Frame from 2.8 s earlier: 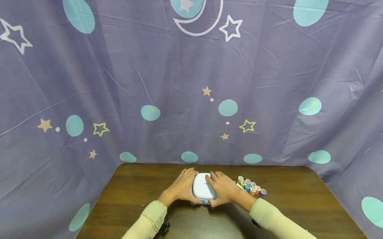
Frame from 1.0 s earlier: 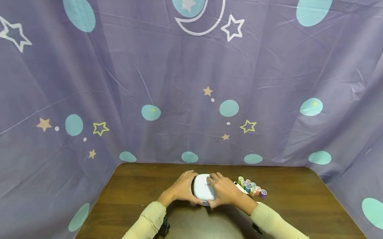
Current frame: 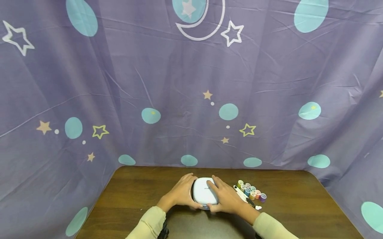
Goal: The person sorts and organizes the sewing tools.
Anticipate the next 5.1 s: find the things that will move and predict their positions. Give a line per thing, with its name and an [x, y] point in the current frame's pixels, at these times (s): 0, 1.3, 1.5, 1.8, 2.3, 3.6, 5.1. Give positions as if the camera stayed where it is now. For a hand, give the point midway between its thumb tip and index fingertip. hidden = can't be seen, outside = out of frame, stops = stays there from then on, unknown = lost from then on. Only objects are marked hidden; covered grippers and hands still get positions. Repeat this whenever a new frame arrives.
right hand: [203, 193] [204, 194] [204, 194] [204, 194] [204, 193] [205, 190] [207, 169]

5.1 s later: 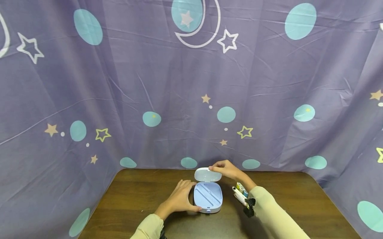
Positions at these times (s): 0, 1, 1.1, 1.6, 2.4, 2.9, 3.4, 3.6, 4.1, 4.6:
right hand: [206, 170] [213, 161] [214, 161] [218, 161] [221, 163] [208, 186] [208, 191] [208, 192] [207, 193] [204, 192]

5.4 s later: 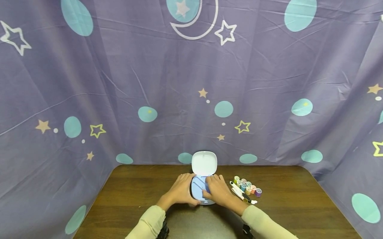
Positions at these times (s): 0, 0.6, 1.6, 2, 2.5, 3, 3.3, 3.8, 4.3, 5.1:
blue plastic insert tray: [203, 188] [203, 188] [205, 184] [208, 178] [214, 171] [226, 162] [236, 158] [249, 160] [254, 166] [256, 171]
right hand: [201, 187] [201, 187] [204, 182] [206, 177] [213, 170] [225, 161] [235, 157] [248, 159] [253, 165] [255, 171]

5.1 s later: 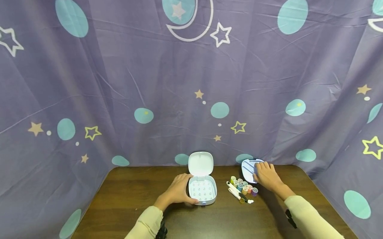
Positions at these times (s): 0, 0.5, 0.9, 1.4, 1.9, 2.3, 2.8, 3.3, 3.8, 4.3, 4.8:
right hand: [251, 170] [252, 173] [250, 176] [250, 177] [250, 179] [249, 178] [248, 177] [248, 176] [245, 171] [244, 177] [247, 185]

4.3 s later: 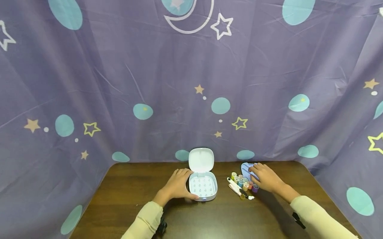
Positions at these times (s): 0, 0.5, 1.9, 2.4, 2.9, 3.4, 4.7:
purple thread spool: [255, 189] hidden [255, 188] [255, 188] [255, 187] [255, 185] [232, 172]
right hand: [245, 174] [247, 181] [251, 185] [251, 186] [252, 187] [251, 185] [229, 172]

